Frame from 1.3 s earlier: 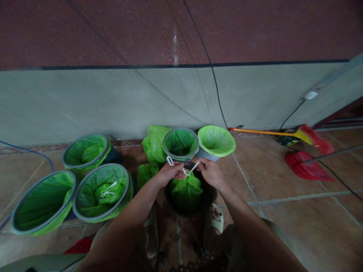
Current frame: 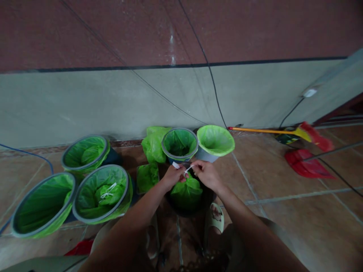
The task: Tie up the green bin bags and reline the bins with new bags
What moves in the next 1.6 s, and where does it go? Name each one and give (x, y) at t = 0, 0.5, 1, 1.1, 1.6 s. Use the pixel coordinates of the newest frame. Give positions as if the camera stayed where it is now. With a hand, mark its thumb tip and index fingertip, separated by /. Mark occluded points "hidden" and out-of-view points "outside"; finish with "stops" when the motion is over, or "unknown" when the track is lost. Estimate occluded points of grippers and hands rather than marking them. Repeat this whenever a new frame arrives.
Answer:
right hand: (194, 168)/(190, 170) (198, 178)/(191, 175) (188, 173)/(187, 178) (189, 173)/(187, 176) (188, 175)/(188, 179)

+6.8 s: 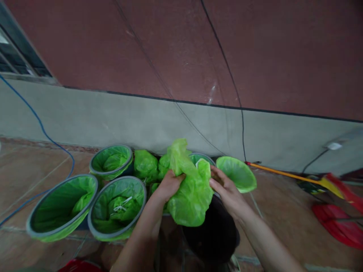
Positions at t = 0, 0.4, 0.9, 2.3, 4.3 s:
empty green bin bag: (190, 189) (192, 183) (208, 188) (187, 204) (195, 195)
left hand: (188, 175)/(189, 173) (187, 180)/(185, 176) (170, 170)/(166, 170) (205, 182)/(208, 181) (157, 169)/(158, 172)
right hand: (207, 182)/(205, 168) (245, 180)/(241, 179) (292, 186)/(288, 189) (228, 195)/(224, 190) (247, 227)/(240, 220)

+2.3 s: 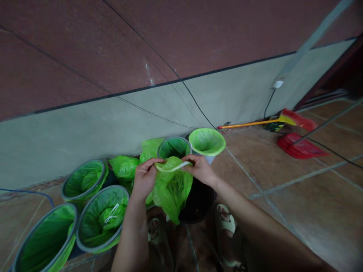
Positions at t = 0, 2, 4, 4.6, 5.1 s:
empty green bin bag: (172, 187) (179, 176) (171, 174) (182, 169) (190, 171)
left hand: (157, 165)/(162, 163) (119, 172)/(123, 174) (110, 173)/(117, 172) (120, 170)/(117, 169) (129, 172)/(129, 176)
right hand: (183, 167)/(180, 165) (211, 184)/(206, 181) (215, 147)/(207, 139) (214, 149)/(213, 144) (219, 147)/(219, 145)

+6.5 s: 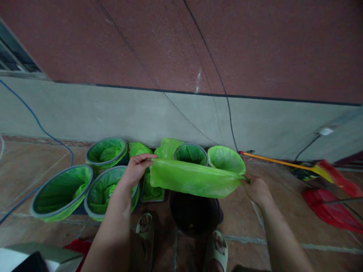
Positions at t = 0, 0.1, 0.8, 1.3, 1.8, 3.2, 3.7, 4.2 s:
empty green bin bag: (196, 178) (196, 178) (198, 171) (184, 182) (172, 196) (214, 228) (210, 221) (196, 214)
left hand: (155, 162)/(157, 158) (157, 166)/(160, 159) (153, 157)/(152, 157) (154, 154)/(151, 157) (158, 161)/(156, 163) (192, 191)/(197, 194) unknown
right hand: (241, 180)/(238, 177) (242, 179)/(240, 177) (242, 170)/(243, 171) (232, 176)/(235, 179) (205, 197)/(204, 195) (206, 203)/(203, 195) (204, 196)/(204, 200) (229, 207)/(230, 209)

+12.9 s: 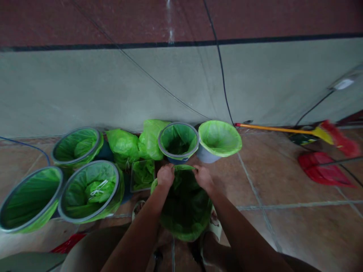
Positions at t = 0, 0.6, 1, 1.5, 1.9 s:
left hand: (173, 169)/(175, 169) (171, 167)/(171, 161) (168, 166)/(172, 164) (171, 172)/(175, 169) (170, 172)/(172, 172)
right hand: (193, 170)/(190, 170) (206, 176)/(204, 173) (188, 166)/(184, 165) (189, 168)/(188, 171) (191, 168)/(188, 162)

